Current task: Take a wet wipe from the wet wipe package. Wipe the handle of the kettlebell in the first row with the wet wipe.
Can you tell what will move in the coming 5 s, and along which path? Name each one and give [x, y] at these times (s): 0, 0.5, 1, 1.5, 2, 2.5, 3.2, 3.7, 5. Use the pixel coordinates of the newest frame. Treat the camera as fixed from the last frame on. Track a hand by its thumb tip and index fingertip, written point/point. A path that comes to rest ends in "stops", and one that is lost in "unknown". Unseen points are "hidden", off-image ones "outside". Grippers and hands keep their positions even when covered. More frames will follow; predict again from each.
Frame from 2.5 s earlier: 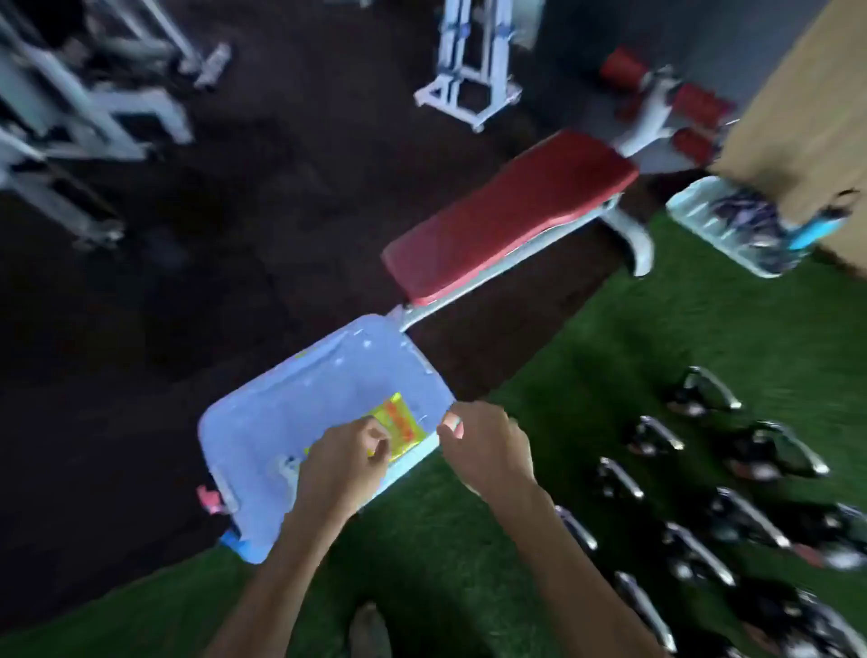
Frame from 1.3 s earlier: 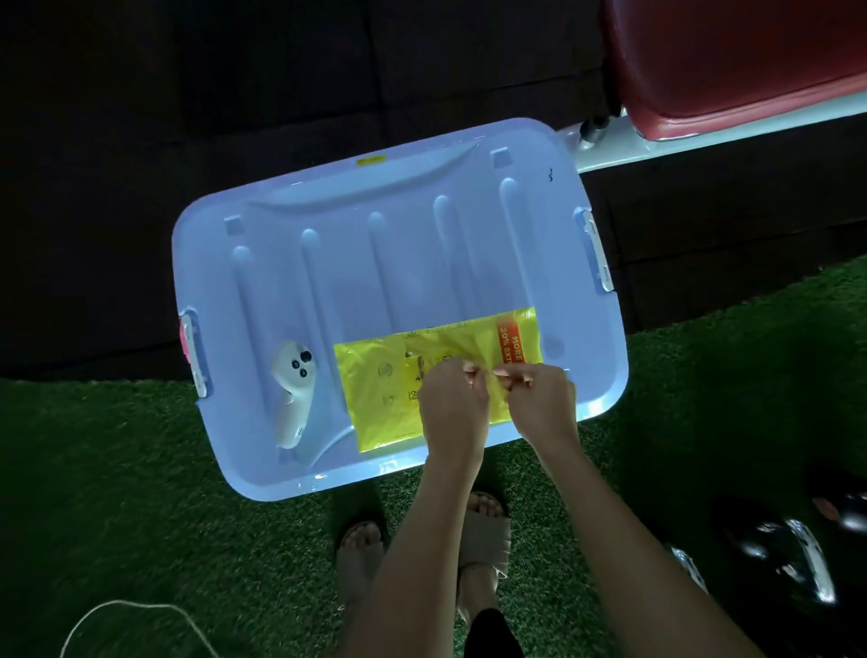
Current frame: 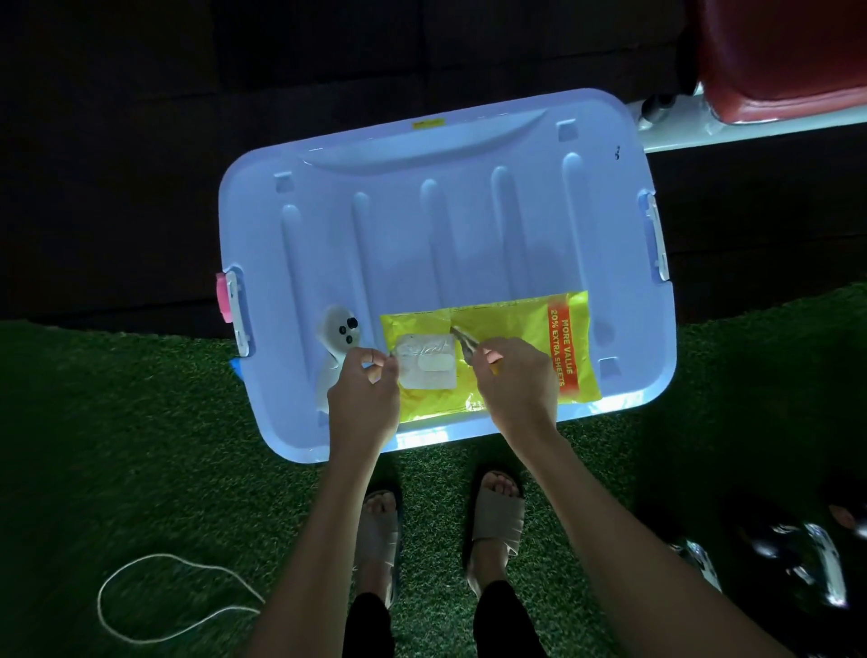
white wet wipe: [465, 343] [473, 339] [582, 328] [554, 335] [644, 378] outside [752, 645] [729, 614] [721, 616]
left hand: [390, 354]/[389, 363] [396, 360]/[394, 368] [513, 371]/[510, 357] [519, 404]/[513, 348] [500, 426]/[512, 397] outside [727, 600]/[737, 597] [718, 595]/[722, 587] [711, 608]/[733, 594]
right hand: [477, 349]/[473, 351] [476, 344]/[486, 347] [604, 325]/[600, 329] [563, 352]/[570, 328] [643, 385]/[652, 381] outside [748, 656]/[762, 650] [722, 616]/[726, 606] [729, 618]/[719, 614]

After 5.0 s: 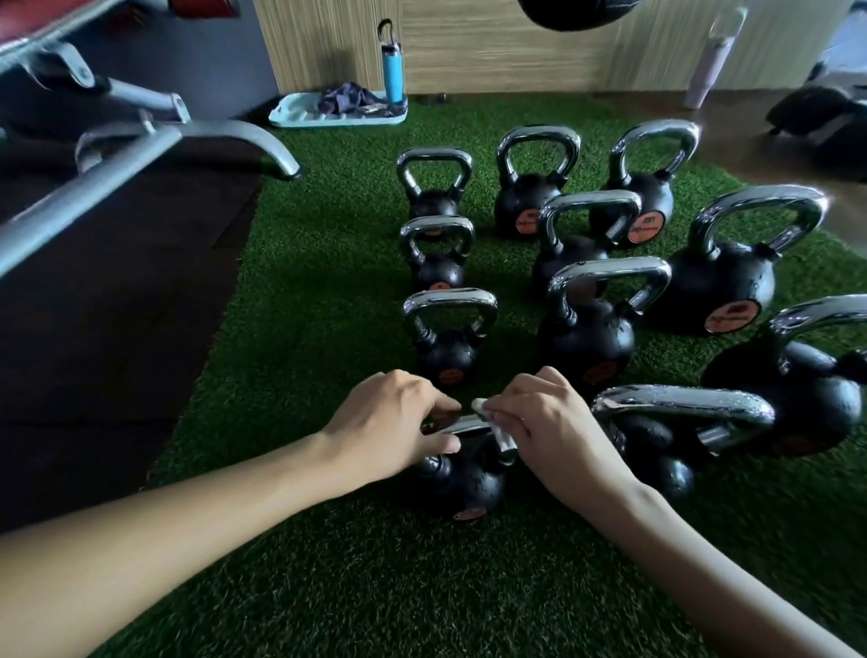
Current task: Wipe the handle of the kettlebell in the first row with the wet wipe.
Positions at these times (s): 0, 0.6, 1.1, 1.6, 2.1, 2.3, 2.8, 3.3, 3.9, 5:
white wet wipe: [493, 422] [455, 437] [488, 453] [501, 403] [450, 402] [471, 415] [447, 420] [428, 425] [405, 437] [430, 408]
small black kettlebell with chrome handle: [463, 471] [435, 473] [439, 471] [471, 480] [464, 477] [467, 480] [470, 477] [466, 477] [455, 472] [457, 467]
left hand: [474, 436]/[463, 400] [374, 461]/[385, 432] [389, 450]/[395, 425] [505, 441]/[491, 371] [439, 402]/[436, 399] [475, 414]/[485, 388] [460, 427]/[459, 411] [426, 435]/[430, 412] [398, 442]/[402, 425] [423, 406]/[421, 402]
right hand: [493, 411]/[489, 424] [467, 434]/[457, 420] [493, 439]/[485, 426] [512, 400]/[519, 390] [493, 433]/[488, 396] [495, 428]/[489, 395] [496, 428]/[494, 396] [506, 436]/[500, 404] [499, 437]/[498, 411] [493, 448]/[493, 440]

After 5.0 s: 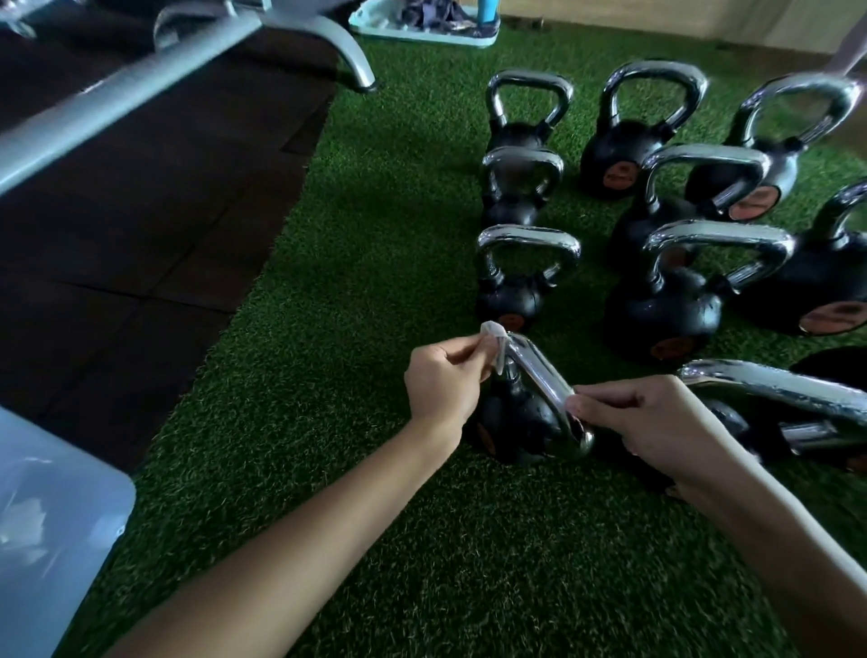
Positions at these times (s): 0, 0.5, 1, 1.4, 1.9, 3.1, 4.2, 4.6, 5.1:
white wet wipe: [494, 345] [506, 344] [543, 405] [554, 436] [542, 406] [498, 363] [455, 349] [450, 388] [469, 438]
small black kettlebell with chrome handle: [523, 404] [527, 407] [541, 408] [534, 402] [548, 412] [486, 416] [485, 412] [475, 410] [476, 408]
left hand: [489, 341]/[486, 337] [507, 339]/[499, 336] [540, 410]/[537, 402] [551, 449]/[554, 437] [536, 423]/[534, 398] [443, 384]/[451, 379] [454, 407]/[459, 368] [433, 408]/[439, 368] [428, 407]/[430, 364]
right hand: [566, 394]/[564, 386] [562, 386]/[564, 381] [565, 389]/[564, 387] [568, 390]/[568, 387] [559, 413]/[552, 399] [499, 370]/[502, 363] [462, 362]/[458, 345] [455, 402]/[452, 384] [478, 459]/[472, 440]

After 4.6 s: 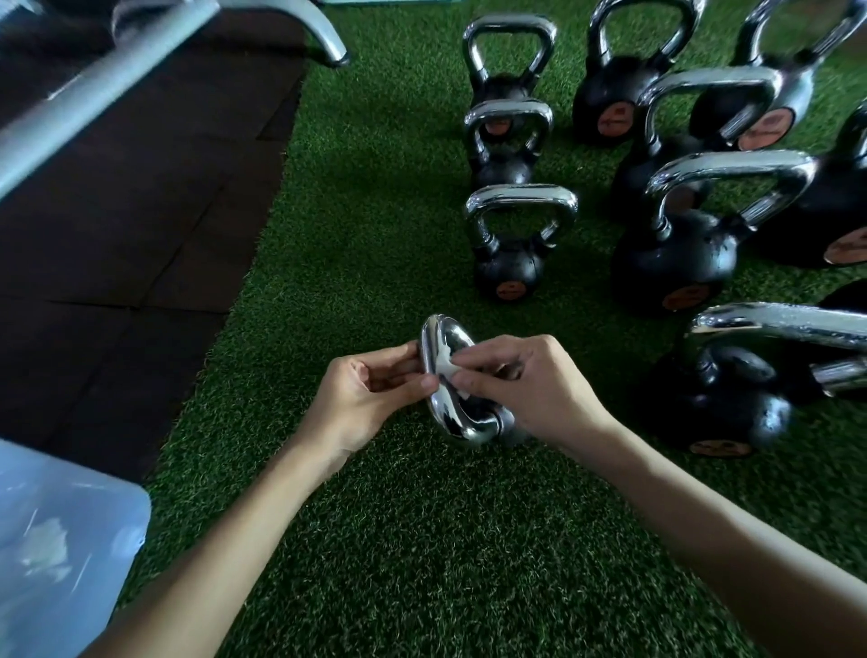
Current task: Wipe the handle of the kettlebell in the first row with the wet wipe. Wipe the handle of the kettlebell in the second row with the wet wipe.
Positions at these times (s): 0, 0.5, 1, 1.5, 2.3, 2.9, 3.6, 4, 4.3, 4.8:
white wet wipe: [448, 366] [474, 416] [461, 420] [452, 388] [475, 362] [490, 345] [614, 323] [648, 241] [630, 175] [527, 183]
small black kettlebell with chrome handle: [477, 387] [479, 384] [470, 388] [473, 394] [471, 391] [497, 382] [524, 421] [529, 409] stops
left hand: [432, 390]/[434, 347] [427, 389]/[426, 343] [423, 398]/[423, 353] [425, 404]/[420, 354] [436, 405]/[427, 354] [480, 377]/[449, 326] [506, 400]/[572, 361] [562, 280]/[558, 257] [509, 198]/[502, 184] [510, 175]/[501, 177]
right hand: [454, 380]/[450, 362] [485, 437]/[477, 418] [465, 418]/[453, 407] [445, 399]/[446, 379] [465, 358]/[460, 347] [503, 345]/[503, 339] [631, 319]/[643, 319] [660, 236]/[677, 226] [636, 169]/[645, 156] [529, 170]/[525, 168]

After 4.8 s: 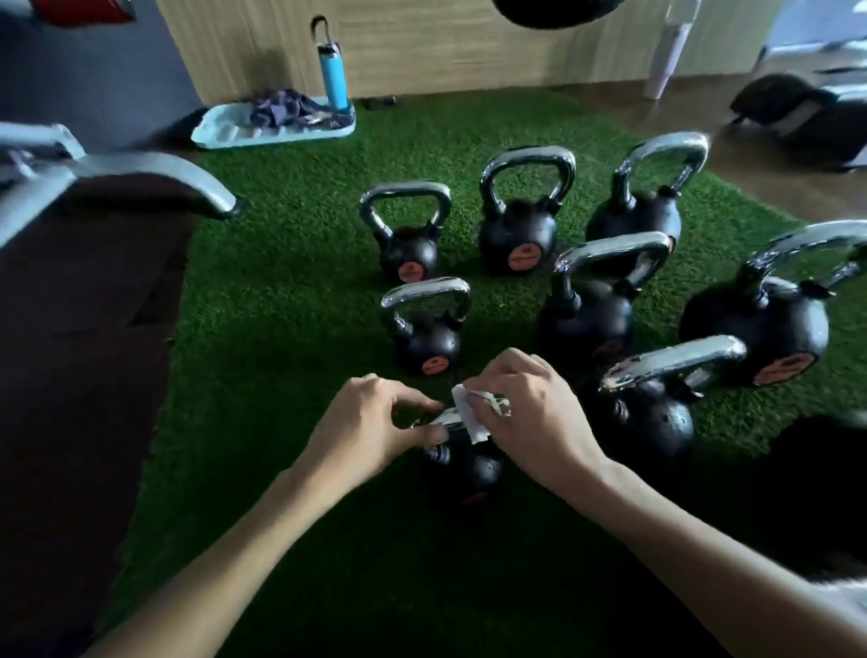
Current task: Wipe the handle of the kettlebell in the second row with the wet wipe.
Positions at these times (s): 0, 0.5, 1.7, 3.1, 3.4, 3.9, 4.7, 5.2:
white wet wipe: [471, 412] [480, 399] [502, 418] [446, 410] [422, 411] [424, 437] [449, 383] [454, 388]
left hand: [455, 433]/[439, 404] [448, 434]/[441, 404] [404, 450]/[404, 408] [456, 411]/[456, 388] [426, 415]/[426, 395] [414, 448]/[414, 433] [444, 389]/[441, 380] [456, 392]/[448, 378]
right hand: [471, 398]/[464, 392] [479, 401]/[473, 394] [510, 409]/[502, 396] [491, 417]/[489, 385] [499, 423]/[499, 393] [496, 424]/[504, 397] [478, 445]/[479, 431] [485, 441]/[480, 434]

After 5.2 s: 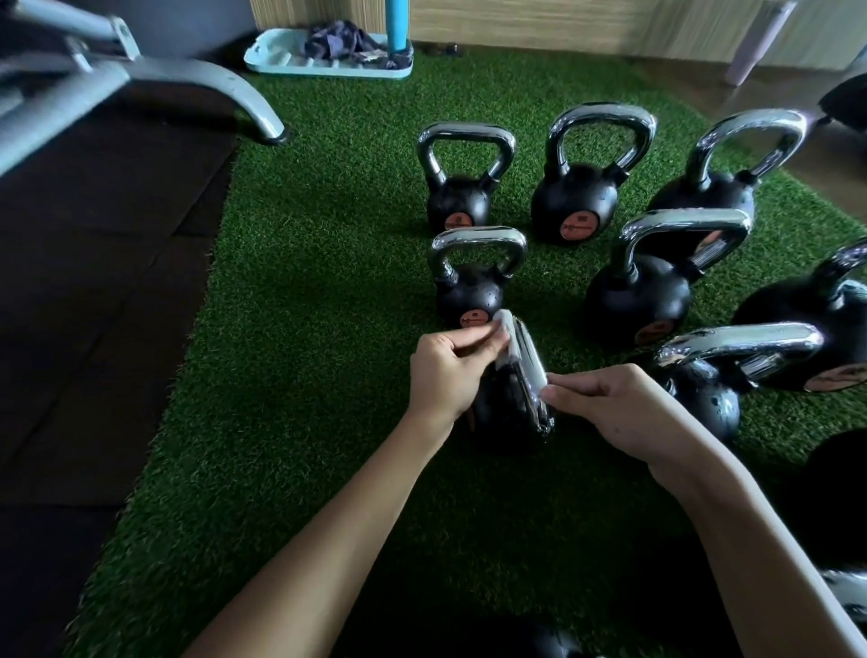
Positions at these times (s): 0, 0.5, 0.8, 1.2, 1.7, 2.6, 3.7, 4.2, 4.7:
white wet wipe: [505, 335] [520, 392] [527, 430] [486, 397] [583, 363] [459, 352] [468, 374] [467, 420] [466, 414]
small black kettlebell with chrome handle: [511, 388] [516, 391] [511, 389] [522, 388] [518, 387] [461, 401] [487, 398] [469, 391] [470, 395]
left hand: [508, 338]/[499, 325] [512, 399]/[510, 382] [517, 436]/[519, 418] [484, 408]/[483, 384] [501, 352]/[482, 314] [418, 373]/[418, 357] [454, 386]/[443, 349] [440, 376]/[427, 345] [435, 386]/[422, 355]
right hand: [536, 389]/[534, 380] [537, 391]/[531, 383] [535, 391]/[533, 382] [536, 385]/[548, 346] [590, 359]/[586, 358] [451, 352]/[454, 345] [469, 377]/[469, 360] [469, 438]/[465, 419] [471, 421]/[467, 427]

